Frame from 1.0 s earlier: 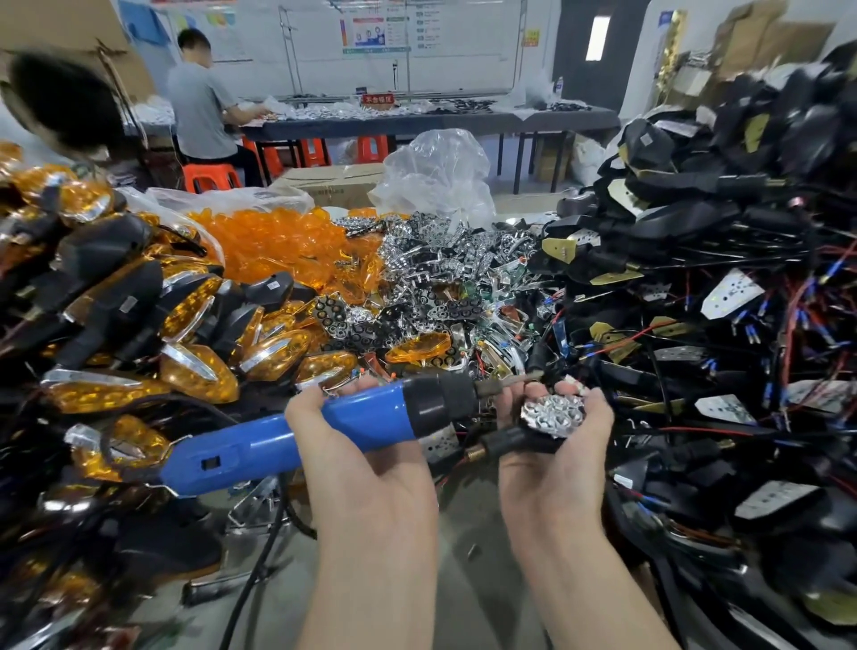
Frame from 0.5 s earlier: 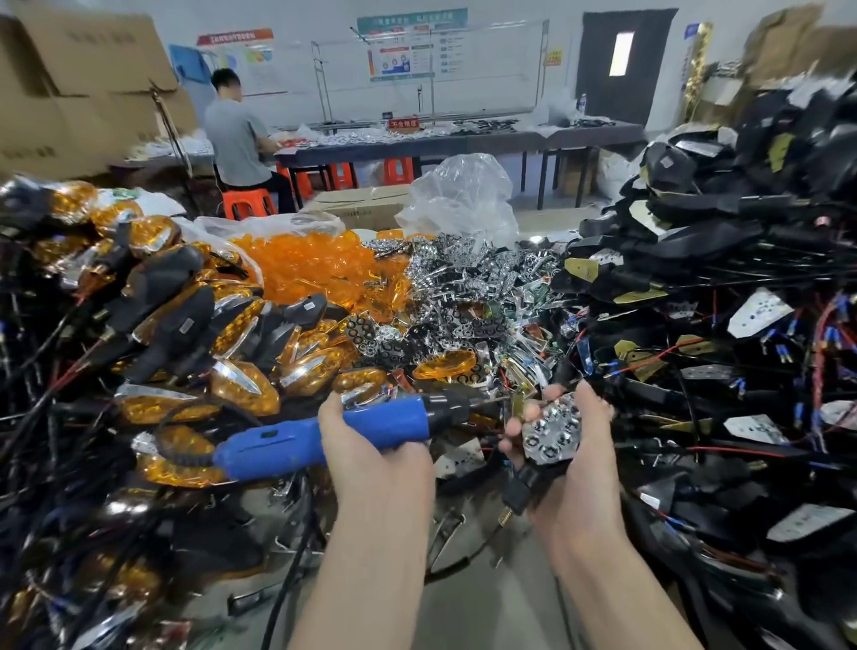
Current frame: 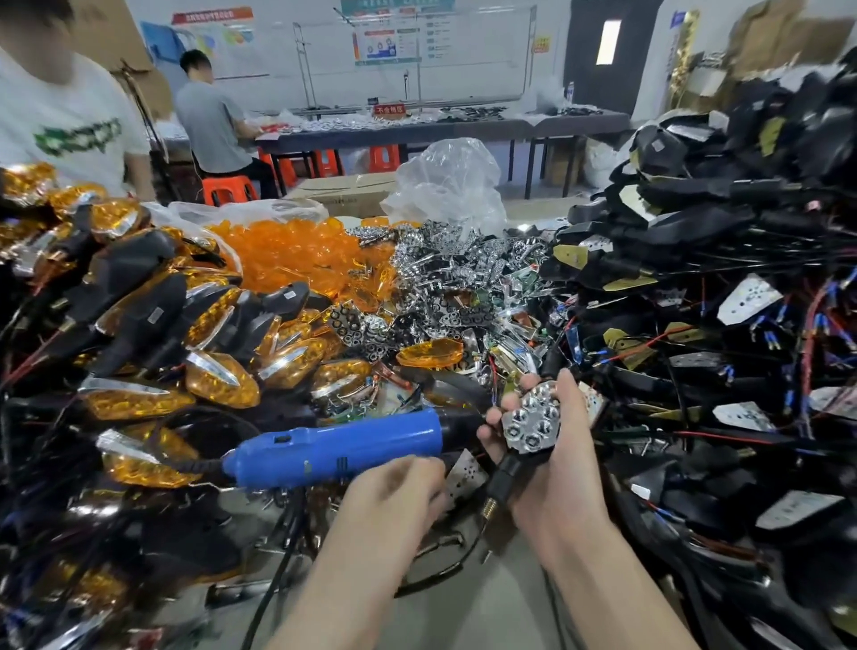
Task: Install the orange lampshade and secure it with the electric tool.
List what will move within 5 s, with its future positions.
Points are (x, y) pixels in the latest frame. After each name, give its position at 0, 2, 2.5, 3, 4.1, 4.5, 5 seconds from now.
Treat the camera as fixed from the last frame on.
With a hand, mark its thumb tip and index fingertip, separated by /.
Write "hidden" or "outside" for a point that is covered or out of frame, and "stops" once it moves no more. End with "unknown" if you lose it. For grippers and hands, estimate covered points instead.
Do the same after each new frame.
black lamp housing with cable: (529, 432) (532, 420) (535, 416) (541, 412) (524, 408) stops
chrome LED reflector: (533, 418) (532, 414) (535, 409) (519, 389) (488, 547) hidden hidden
right hand: (553, 369)/(520, 385) (577, 368)/(519, 372) (584, 371)/(527, 373) (586, 368)/(517, 362) (519, 381)/(513, 367) (519, 381)/(514, 368) (524, 383)/(520, 372)

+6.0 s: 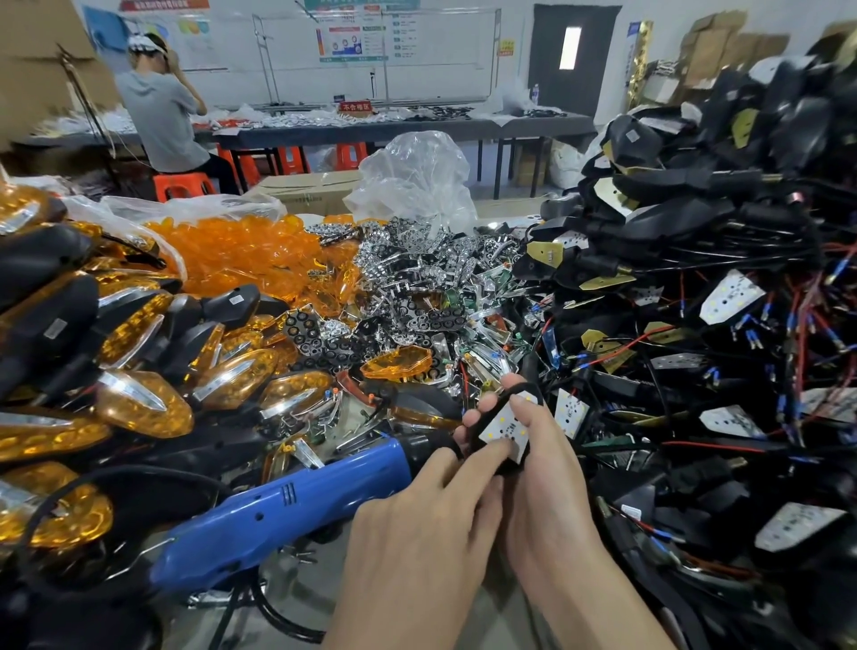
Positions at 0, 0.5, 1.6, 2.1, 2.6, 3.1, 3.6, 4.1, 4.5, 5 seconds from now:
black lamp housing with cable: (508, 428) (503, 426) (513, 425) (523, 420) (523, 422) (528, 419) stops
chrome LED reflector: hidden hidden (413, 487) (432, 529) (434, 518) (429, 482) (379, 397) (389, 376) (371, 394) (400, 393)
left hand: (495, 479)/(513, 444) (497, 486)/(507, 452) (360, 444)/(419, 465) (455, 503)/(459, 462) (469, 495)/(456, 450) (409, 427)/(438, 426) (374, 433)/(385, 372) (372, 410)/(404, 395) (325, 386)/(420, 396) (432, 424)/(433, 392)
right hand: (499, 395)/(497, 385) (493, 397)/(487, 384) (508, 392)/(500, 374) (526, 387)/(517, 367) (531, 389)/(521, 369) (534, 387)/(523, 367) (534, 388)/(526, 369) (531, 386)/(524, 366) (525, 386)/(519, 367) (523, 385)/(519, 367)

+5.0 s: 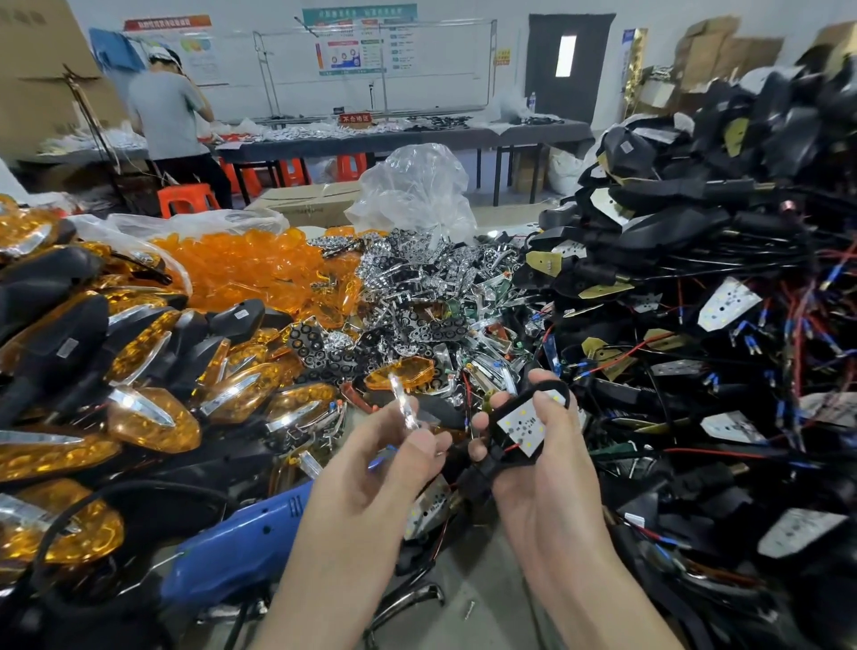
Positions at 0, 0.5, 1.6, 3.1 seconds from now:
chrome LED reflector: (404, 406) (466, 449) (490, 427) (517, 428)
left hand: (436, 435)/(436, 404) (491, 485)/(481, 412) (517, 469)/(498, 395) (501, 445)/(505, 412)
right hand: (524, 394)/(520, 376) (524, 391)/(518, 375) (504, 400)/(487, 378) (518, 380)/(499, 388)

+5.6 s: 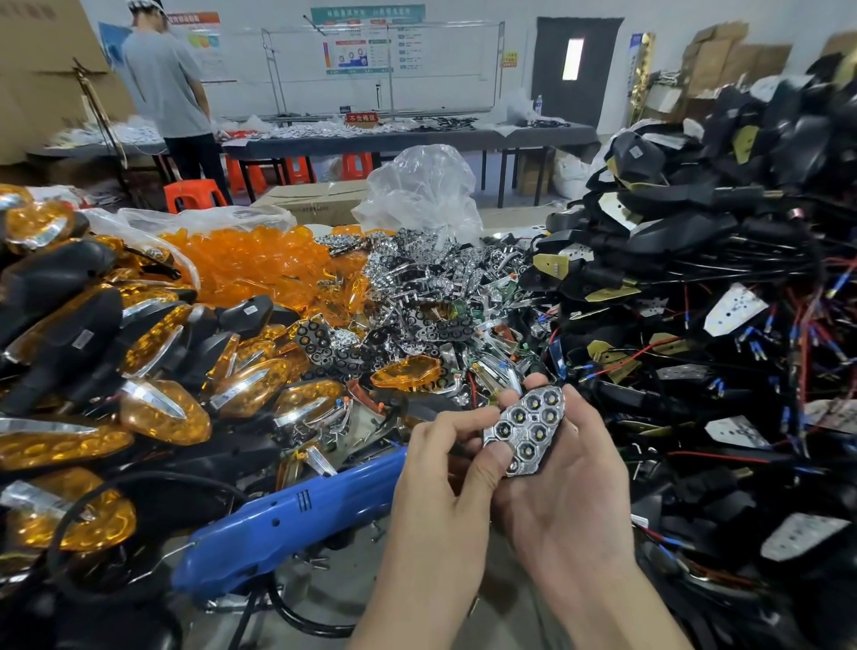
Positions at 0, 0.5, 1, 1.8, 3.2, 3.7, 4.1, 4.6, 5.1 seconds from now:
chrome LED reflector: (525, 430) (526, 431) (541, 425) (558, 420) (557, 418) (558, 418) (557, 419) (557, 415) (554, 413)
left hand: (507, 444)/(511, 418) (506, 442)/(511, 417) (514, 481)/(500, 425) (491, 506)/(469, 508) (497, 507)/(474, 498) (497, 512)/(472, 495) (498, 510)/(472, 493) (491, 503)/(467, 488) (493, 504)/(468, 496)

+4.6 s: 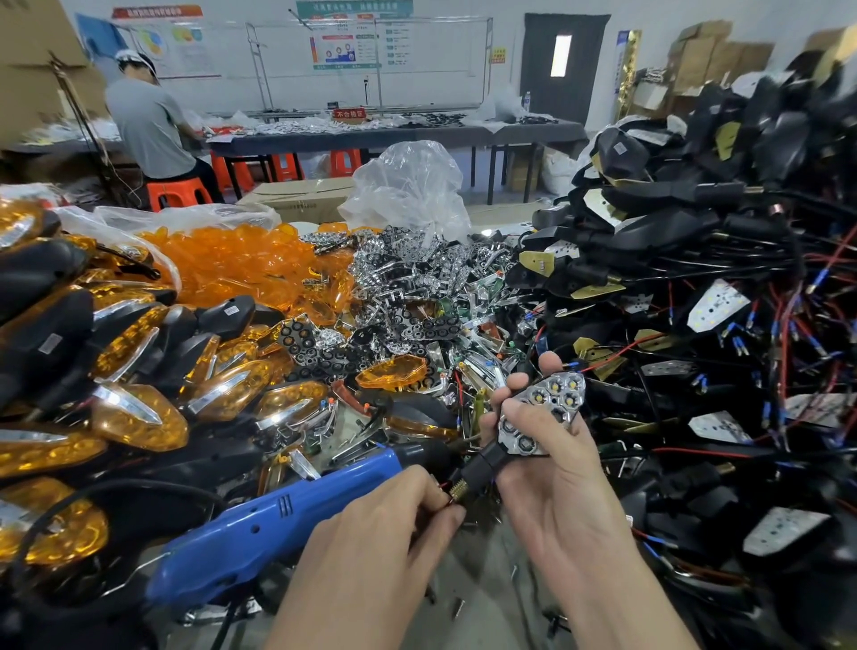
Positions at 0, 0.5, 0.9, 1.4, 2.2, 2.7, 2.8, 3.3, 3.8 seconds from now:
black lamp housing with cable: (536, 421) (532, 418) (535, 419) (536, 418) (479, 436) (471, 445) (470, 448) (463, 448) (456, 454)
chrome LED reflector: (540, 414) (536, 411) (539, 412) (541, 411) (479, 434) (471, 443) (470, 445) (463, 445) (454, 451)
left hand: (474, 504)/(449, 490) (476, 505)/(450, 497) (471, 503)/(444, 506) (472, 505)/(451, 489) (471, 456)/(473, 459) (478, 454)/(487, 424) (474, 456)/(484, 419) (457, 454)/(467, 416) (476, 462)/(466, 401)
right hand: (495, 411)/(534, 353) (491, 416)/(522, 353) (496, 411)/(526, 351) (498, 412)/(527, 352) (463, 398)/(451, 383) (448, 403)/(438, 395) (444, 404)/(439, 397) (443, 406)/(427, 413) (468, 398)/(430, 412)

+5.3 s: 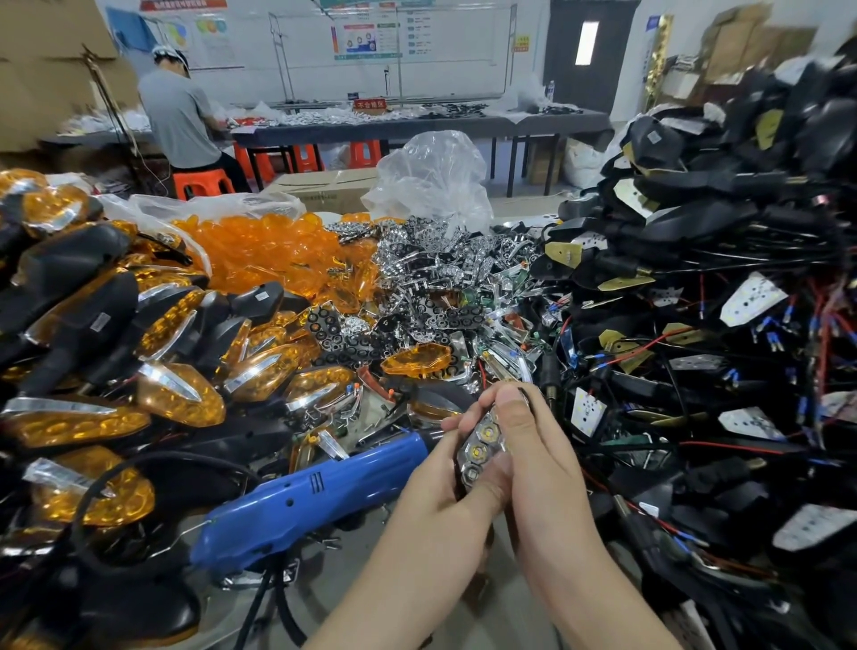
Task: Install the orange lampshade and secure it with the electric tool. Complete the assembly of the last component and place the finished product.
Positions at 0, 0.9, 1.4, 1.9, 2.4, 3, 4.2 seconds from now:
black lamp housing with cable: (489, 440) (490, 442) (509, 435) (527, 429) (542, 419) (520, 438) (509, 438)
chrome LED reflector: (482, 441) (485, 440) (508, 432) (530, 425) (545, 414) (521, 433) (512, 433)
orange lampshade: (418, 360) (418, 360) (418, 360) (418, 360) (425, 358) (475, 400) (439, 401)

